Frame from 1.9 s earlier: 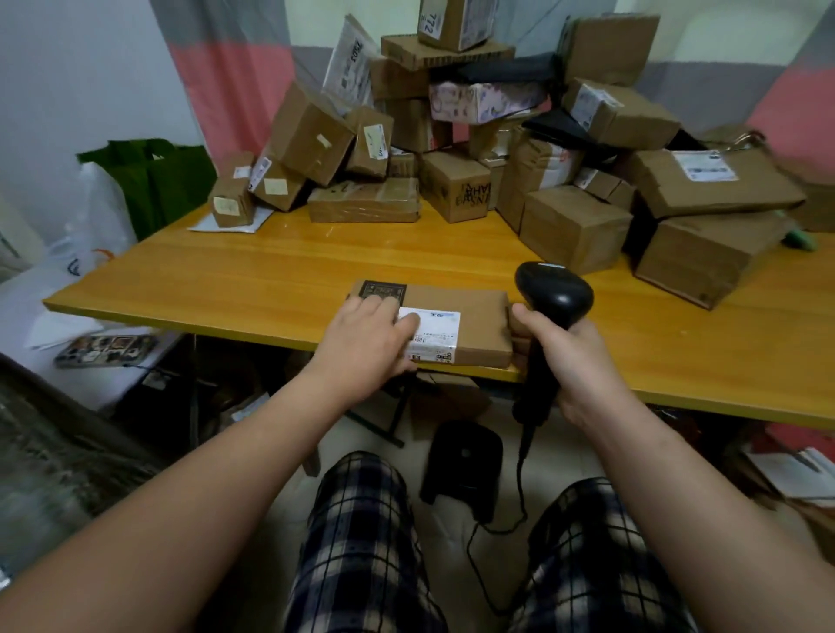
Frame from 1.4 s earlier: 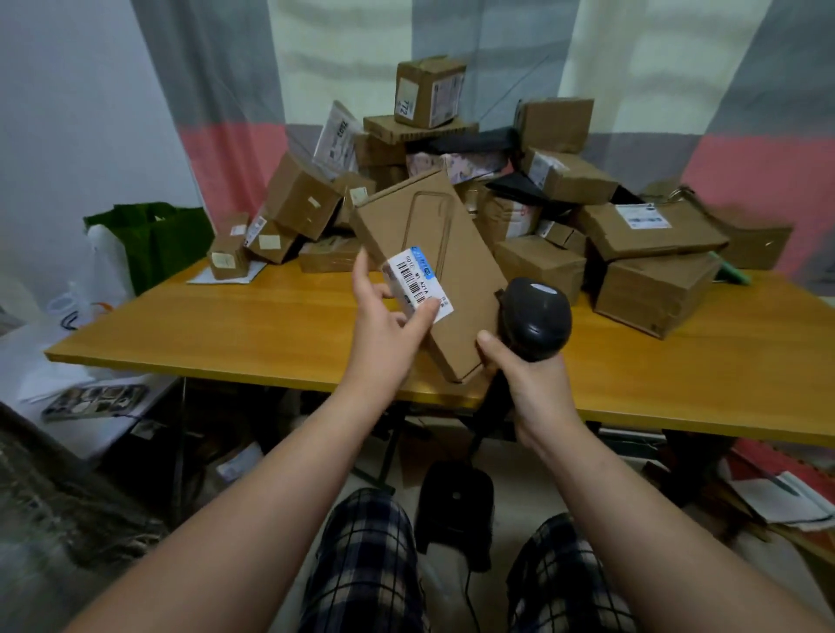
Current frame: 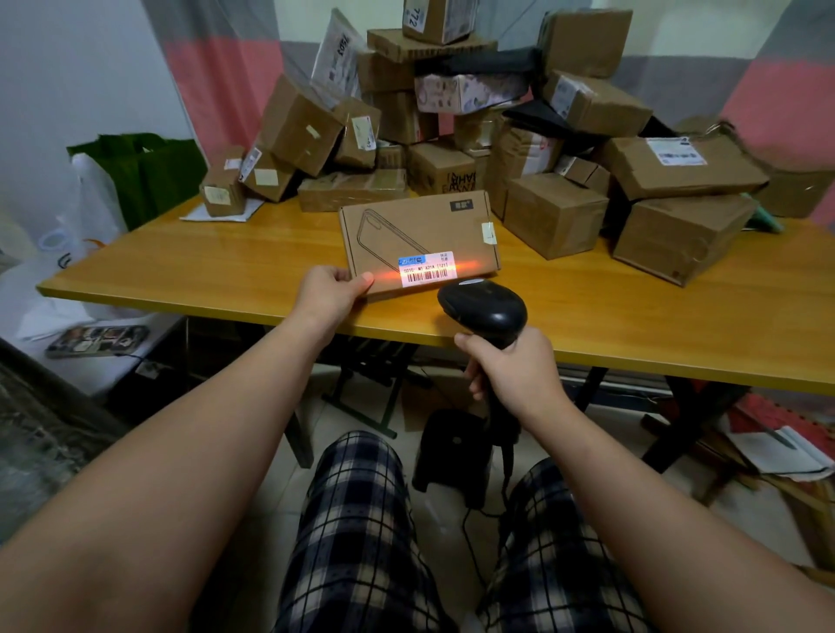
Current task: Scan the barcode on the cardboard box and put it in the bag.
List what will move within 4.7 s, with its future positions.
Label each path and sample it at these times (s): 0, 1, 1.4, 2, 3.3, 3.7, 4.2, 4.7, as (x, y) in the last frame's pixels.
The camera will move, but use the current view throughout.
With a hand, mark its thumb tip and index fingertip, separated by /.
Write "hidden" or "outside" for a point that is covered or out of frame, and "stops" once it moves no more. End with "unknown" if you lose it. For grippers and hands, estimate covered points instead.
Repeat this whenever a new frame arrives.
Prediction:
black barcode scanner: (491, 339) (352, 320) (92, 445) (106, 447) (146, 388) (309, 274) (616, 210) (651, 228)
flat cardboard box with phone drawing: (420, 243) (296, 264) outside outside (38, 500) hidden hidden hidden
small cardboard box with 032 label: (555, 214) (555, 214) (555, 214) (555, 214) (555, 214) (555, 214) (555, 214) (535, 217)
left hand: (368, 270)/(354, 276) (252, 335)/(224, 322) outside outside (21, 458)/outside (216, 293)/(204, 281) (518, 220)/(507, 192) (540, 213)/(544, 203)
right hand: (458, 336)/(462, 347) (327, 354)/(332, 326) (81, 478)/(71, 433) (54, 503)/(108, 423) (115, 434)/(123, 389) (285, 304)/(293, 273) (575, 214)/(589, 209) (615, 218)/(620, 221)

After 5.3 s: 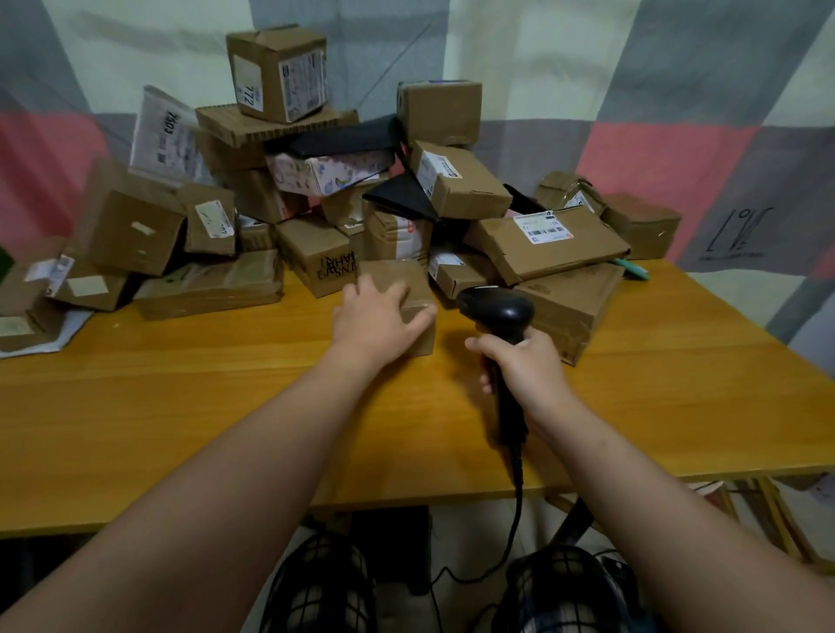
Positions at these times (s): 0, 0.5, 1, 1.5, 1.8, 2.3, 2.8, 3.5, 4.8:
black barcode scanner: (502, 346) (509, 350) (498, 376) (484, 393) (458, 368) (443, 377) (425, 382) (77, 522) outside
small cardboard box with 032 label: (398, 304) (404, 307) (386, 356) (376, 323) (380, 348) (344, 338) (343, 340) outside outside
left hand: (433, 304)/(399, 277) (448, 311)/(400, 284) (346, 319)/(358, 324) (342, 331)/(328, 310) (378, 396)/(334, 316) (330, 345)/(294, 289) (330, 348)/(291, 290) outside outside
right hand: (464, 339)/(474, 334) (469, 343)/(482, 338) (464, 364)/(463, 363) (444, 380)/(449, 381) (416, 365)/(421, 343) (401, 372)/(412, 373) (381, 383)/(392, 372) (52, 577)/(63, 563) outside

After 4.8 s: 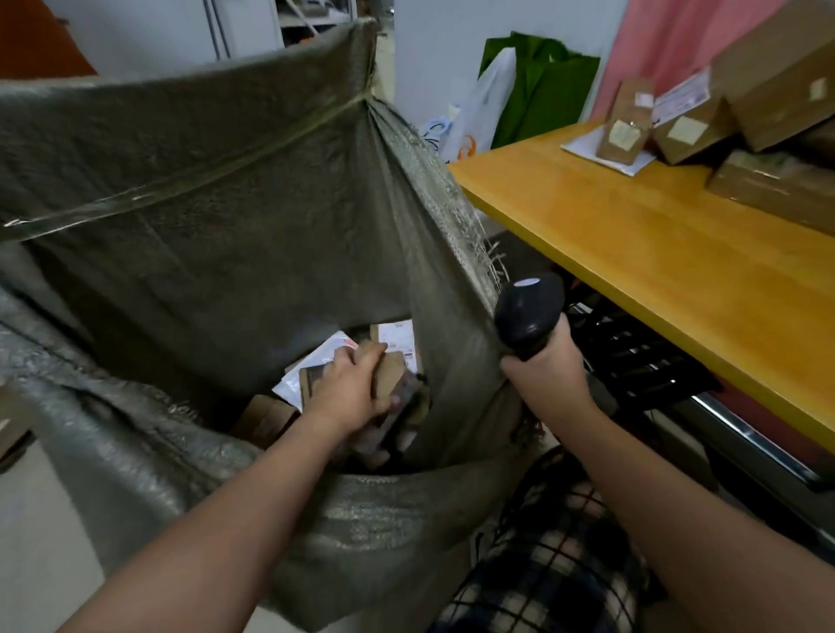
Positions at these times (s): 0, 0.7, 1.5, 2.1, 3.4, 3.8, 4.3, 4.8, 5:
black barcode scanner: (530, 324) outside hidden outside outside outside outside outside outside
left hand: (399, 395)/(382, 339) (753, 344)/(752, 279) outside outside outside (761, 284)/(688, 245) (822, 343)/(731, 297) (801, 314)/(773, 280) (796, 315)/(776, 224)
right hand: (501, 355)/(526, 311) outside unknown

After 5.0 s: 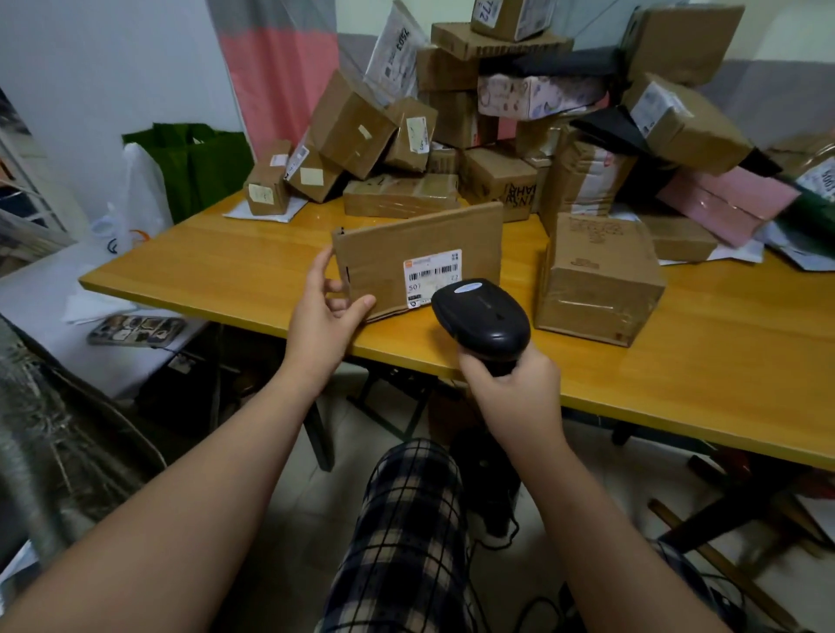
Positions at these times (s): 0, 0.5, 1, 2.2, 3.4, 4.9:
black barcode scanner: (487, 342) (492, 342) (483, 338) (166, 463) (257, 353) (654, 299)
flat worn cardboard box with white label: (420, 261) (419, 255) (413, 250) outside hidden hidden
taped cardboard box with blue and white label: (599, 278) (599, 278) (599, 278) hidden hidden (532, 285)
left hand: (371, 295)/(329, 240) (373, 284)/(327, 207) (368, 276)/(317, 204) outside (130, 392)/(128, 367) (514, 217)/(495, 213)
right hand: (458, 352)/(471, 349) (465, 353)/(474, 358) (453, 348)/(462, 348) (118, 518)/(170, 457) (253, 384)/(260, 330) (620, 275)/(626, 268)

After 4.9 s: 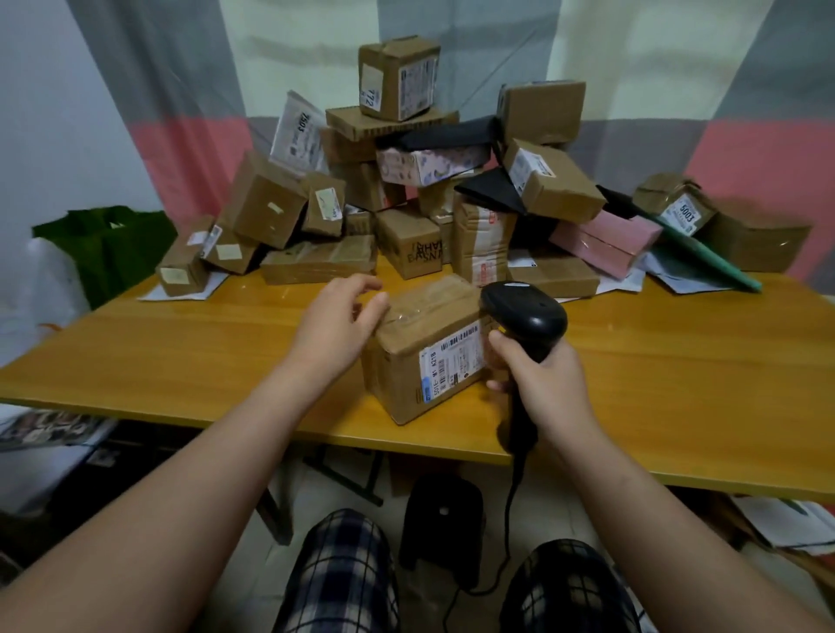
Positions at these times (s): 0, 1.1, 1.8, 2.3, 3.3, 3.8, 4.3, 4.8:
black barcode scanner: (524, 350) (482, 330) (444, 345) (441, 354) outside outside (125, 464) (488, 324)
taped cardboard box with blue and white label: (425, 346) (364, 326) (350, 300) (348, 298) outside outside outside hidden
left hand: (391, 290)/(380, 284) (374, 295)/(329, 240) (357, 311)/(308, 258) (356, 307)/(307, 259) outside outside (26, 532)/(2, 495) (392, 337)/(382, 302)
right hand: (491, 332)/(500, 323) (449, 314)/(462, 296) (410, 347)/(417, 355) (411, 358)/(412, 370) outside outside (86, 487)/(114, 465) (452, 309)/(463, 314)

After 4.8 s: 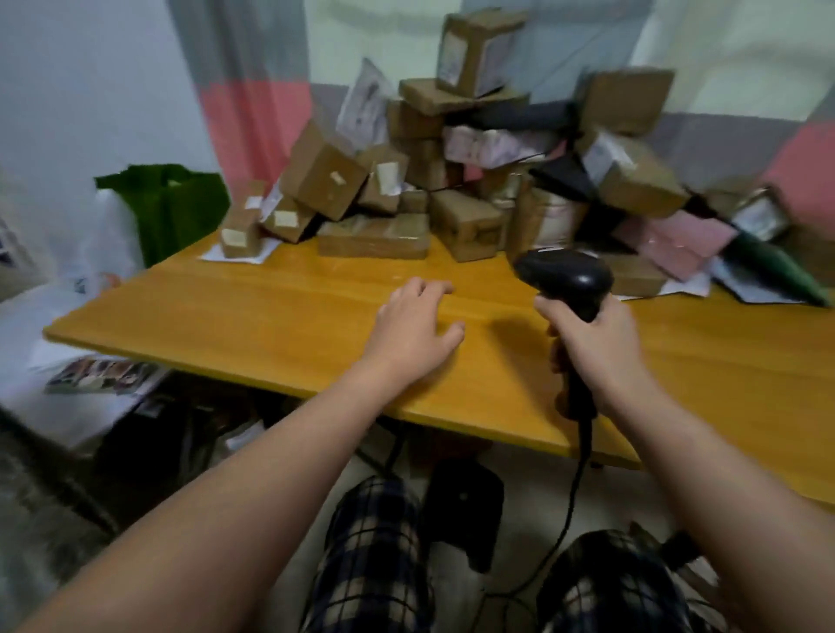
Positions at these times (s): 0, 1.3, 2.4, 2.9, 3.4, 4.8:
black barcode scanner: (571, 313) (637, 218) (597, 263) (609, 356) (583, 351) (451, 385)
slim cardboard box with orange-marked label: (631, 174) (606, 179) (546, 193) (495, 343) (494, 321) (384, 322)
black plastic mailer: (562, 177) (541, 180) (459, 177) (472, 193) stops
cardboard box with red and white tape: (544, 222) (545, 242) (471, 268) (454, 254) stops
left hand: (461, 319)/(450, 283) (567, 173)/(539, 180) (524, 212)/(490, 150) (458, 316)/(427, 302) (466, 324)/(437, 300) (345, 377)/(297, 318)
right hand: (534, 295)/(545, 301) (621, 196)/(608, 214) (575, 243)/(571, 254) (584, 333)/(585, 345) (561, 325)/(551, 341) (419, 394)/(439, 409)

